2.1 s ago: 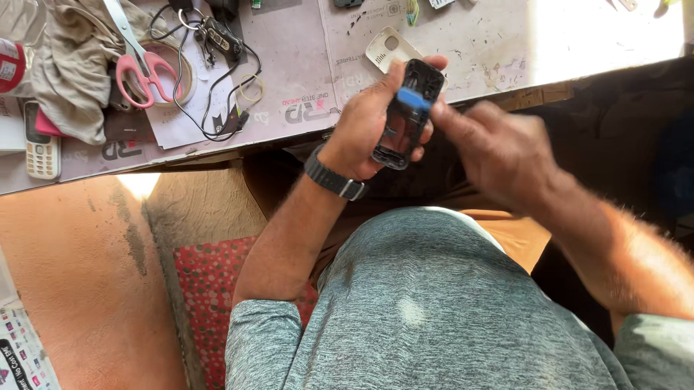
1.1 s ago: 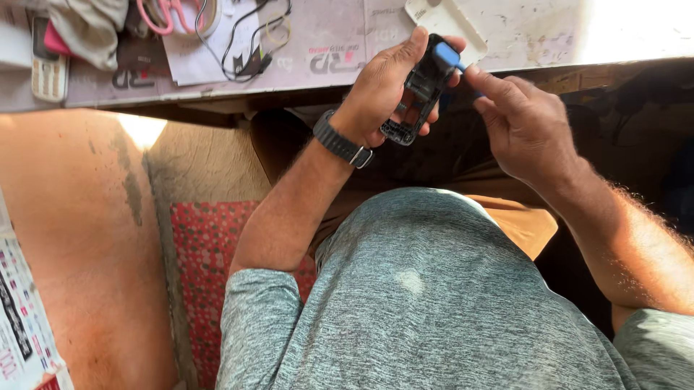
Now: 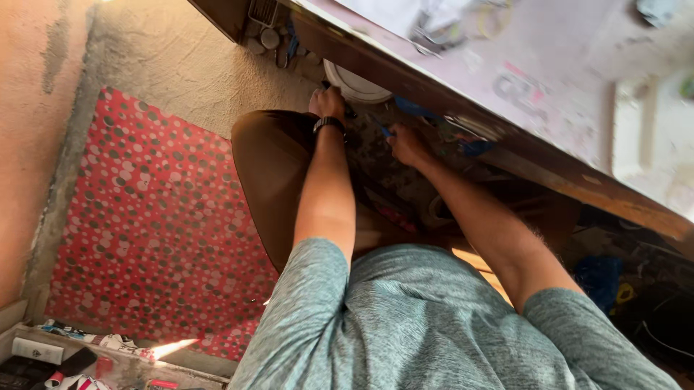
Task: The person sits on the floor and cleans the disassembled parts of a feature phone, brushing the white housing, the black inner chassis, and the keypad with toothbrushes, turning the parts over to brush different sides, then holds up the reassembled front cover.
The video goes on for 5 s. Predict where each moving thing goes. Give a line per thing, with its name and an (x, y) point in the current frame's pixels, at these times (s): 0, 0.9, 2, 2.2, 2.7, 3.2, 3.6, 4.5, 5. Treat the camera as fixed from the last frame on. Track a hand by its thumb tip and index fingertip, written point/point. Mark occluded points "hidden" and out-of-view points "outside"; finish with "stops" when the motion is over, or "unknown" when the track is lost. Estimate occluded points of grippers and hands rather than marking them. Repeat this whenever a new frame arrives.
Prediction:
black phone chassis: (329, 89) (349, 95) hidden hidden hidden hidden (521, 213) (608, 215) (600, 214)
blue toothbrush: (387, 132) (384, 135) hidden hidden hidden (440, 183) (589, 235) (625, 239) (614, 232)
left hand: (333, 79)/(340, 85) (334, 69)/(345, 70) (344, 54)/(361, 59) (346, 48)/(365, 57) (332, 38)/(353, 52) (375, 97)/(393, 126) (530, 146)/(570, 192) (678, 154)/(636, 204) (668, 152)/(629, 204)
right hand: (383, 135)/(383, 129) (385, 138)/(385, 125) (350, 65)/(352, 53) (343, 47)/(345, 36) (353, 77)/(354, 67) (469, 213)/(466, 198) (610, 273)/(619, 271) (653, 276)/(658, 268) (637, 272)/(649, 265)

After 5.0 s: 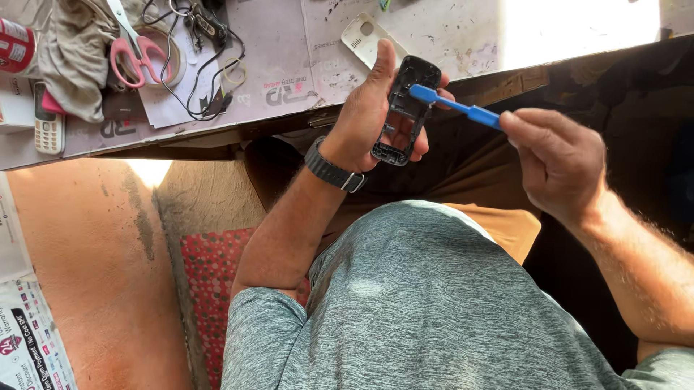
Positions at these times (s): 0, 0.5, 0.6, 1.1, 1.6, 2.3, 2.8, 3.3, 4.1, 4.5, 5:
black phone chassis: (406, 110) (395, 100) (394, 99) (368, 61) (351, 72) (360, 111) (365, 119) (358, 125) (351, 135) (342, 133) (346, 129)
blue toothbrush: (466, 109) (463, 113) (457, 125) (420, 139) (408, 142) (394, 147) (396, 109) (386, 116) (393, 94) (389, 93) (403, 88)
left hand: (372, 43)/(444, 82) (361, 37)/(427, 72) (366, 42)/(423, 72) (317, 37)/(388, 42) (293, 56)/(363, 45) (308, 53)/(392, 69) (312, 61)/(404, 76) (296, 70)/(394, 81) (300, 79)/(384, 91) (303, 79)/(372, 87) (311, 76)/(377, 84)
right hand: (521, 126)/(512, 115) (511, 125)/(500, 121) (513, 129)/(504, 125) (466, 155)/(459, 144) (450, 159)/(444, 147) (439, 130)/(405, 127) (430, 101)/(398, 105) (415, 113)/(390, 111) (420, 101)/(396, 89) (425, 102)/(398, 92) (438, 101)/(409, 91)

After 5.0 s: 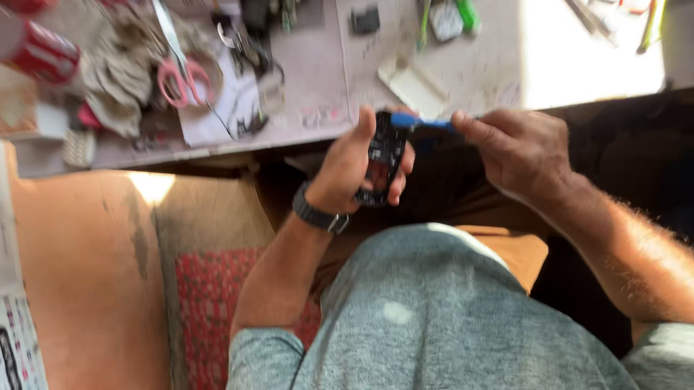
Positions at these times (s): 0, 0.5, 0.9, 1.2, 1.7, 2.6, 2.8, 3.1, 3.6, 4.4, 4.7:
black phone chassis: (383, 158) (381, 158) (381, 164) (382, 166) (380, 145) (368, 138) (368, 136) (372, 136) (394, 163) stops
blue toothbrush: (436, 124) (435, 149) (443, 140) (429, 152) (428, 149) (420, 171) (420, 174) (418, 164) (430, 134) (433, 144) (448, 143)
left hand: (357, 109)/(412, 118) (357, 115)/(414, 118) (362, 116)/(420, 126) (363, 118)/(420, 130) (350, 113)/(402, 122) (316, 114)/(379, 87) (316, 112)/(381, 85) (323, 110)/(386, 88) (355, 115)/(429, 120) (357, 109)/(434, 127) (370, 116)/(431, 132)
right hand: (467, 137)/(443, 127) (473, 145)/(449, 135) (478, 149)/(451, 140) (465, 151)/(444, 141) (457, 163)/(440, 152) (442, 177)/(427, 167) (450, 173)/(434, 164) (441, 173)/(425, 164) (463, 139)/(439, 133) (468, 141)/(449, 133) (473, 150)/(455, 141)

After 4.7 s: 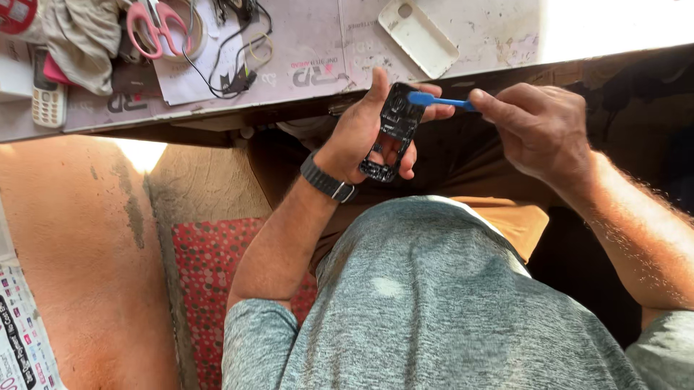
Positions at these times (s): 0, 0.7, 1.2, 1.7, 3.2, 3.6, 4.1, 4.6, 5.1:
black phone chassis: (393, 131) (397, 120) (394, 116) (389, 97) outside outside outside outside outside
blue toothbrush: (453, 103) (439, 88) (451, 75) (434, 53) outside outside outside outside outside
left hand: (367, 70)/(435, 91) (367, 55)/(444, 78) (358, 47)/(443, 66) (346, 26)/(439, 42) outside outside outside outside outside
right hand: (480, 112)/(461, 100) (472, 99)/(452, 84) (478, 85)/(450, 75) (470, 63)/(445, 55) outside outside outside outside outside

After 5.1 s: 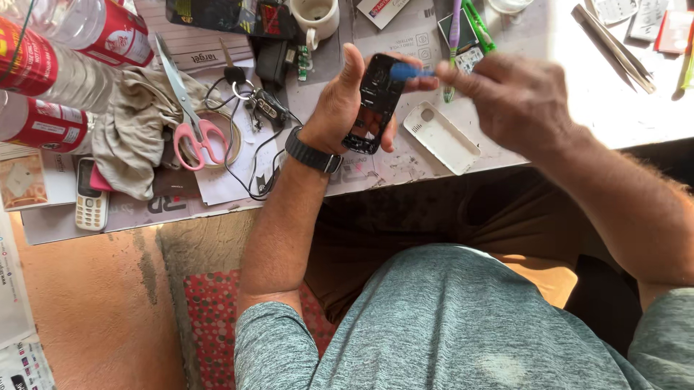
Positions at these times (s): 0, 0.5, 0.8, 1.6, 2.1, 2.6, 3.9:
black phone chassis: (374, 104) (366, 101) (352, 88) (357, 104) (339, 112) (356, 139) (365, 148)
blue toothbrush: (432, 73) (405, 110) (391, 130) (397, 142) (438, 132) (471, 132) (415, 137)
white phone back cover: (441, 138) (441, 138) (441, 138) (441, 138) (441, 138) (441, 138) (388, 160)
left hand: (340, 50)/(416, 68) (338, 51)/(405, 59) (320, 48)/(384, 51) (330, 48)/(391, 62) (331, 62)/(355, 68) (363, 103)/(339, 87) (365, 105)/(422, 118)
right hand: (451, 92)/(423, 81) (434, 120)/(408, 109) (420, 148)/(390, 131) (436, 148)/(404, 137) (442, 166)/(446, 126) (450, 161)/(486, 98) (453, 163)/(426, 137)

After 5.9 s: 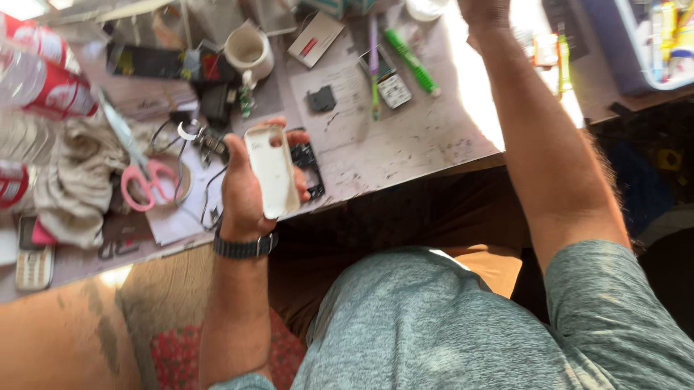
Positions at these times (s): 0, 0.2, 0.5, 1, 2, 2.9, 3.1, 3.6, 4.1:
blue toothbrush: hidden hidden (426, 27) (517, 18) (445, 28) (464, 17) (394, 35) (357, 51) (319, 68)
white phone back cover: (272, 171) (272, 171) (270, 170) (262, 174) (271, 174) (263, 177) (265, 175) (260, 176) (251, 177)
green utility knife: (410, 61) (410, 61) (412, 49) (472, 84) stops
purple and green toothbrush: (374, 65) (374, 65) (374, 65) (374, 65) (374, 65) (432, 31) (437, 37) (449, 51) (461, 64)
phone circuit board with screen: (386, 78) (386, 78) (386, 78) (386, 78) (386, 78) (386, 78) (386, 78) (391, 39) (399, 50)
white phone front cover: (485, 23) (485, 23) (485, 23) (485, 23) (429, 62) (436, 69) stops
left hand: (221, 141)/(279, 122) (220, 138)/(279, 121) (217, 139)/(277, 120) (208, 145)/(269, 124) (216, 142)/(279, 123) (206, 149)/(271, 126) (208, 146)/(271, 124) (200, 150)/(265, 125) (191, 155)/(256, 128)

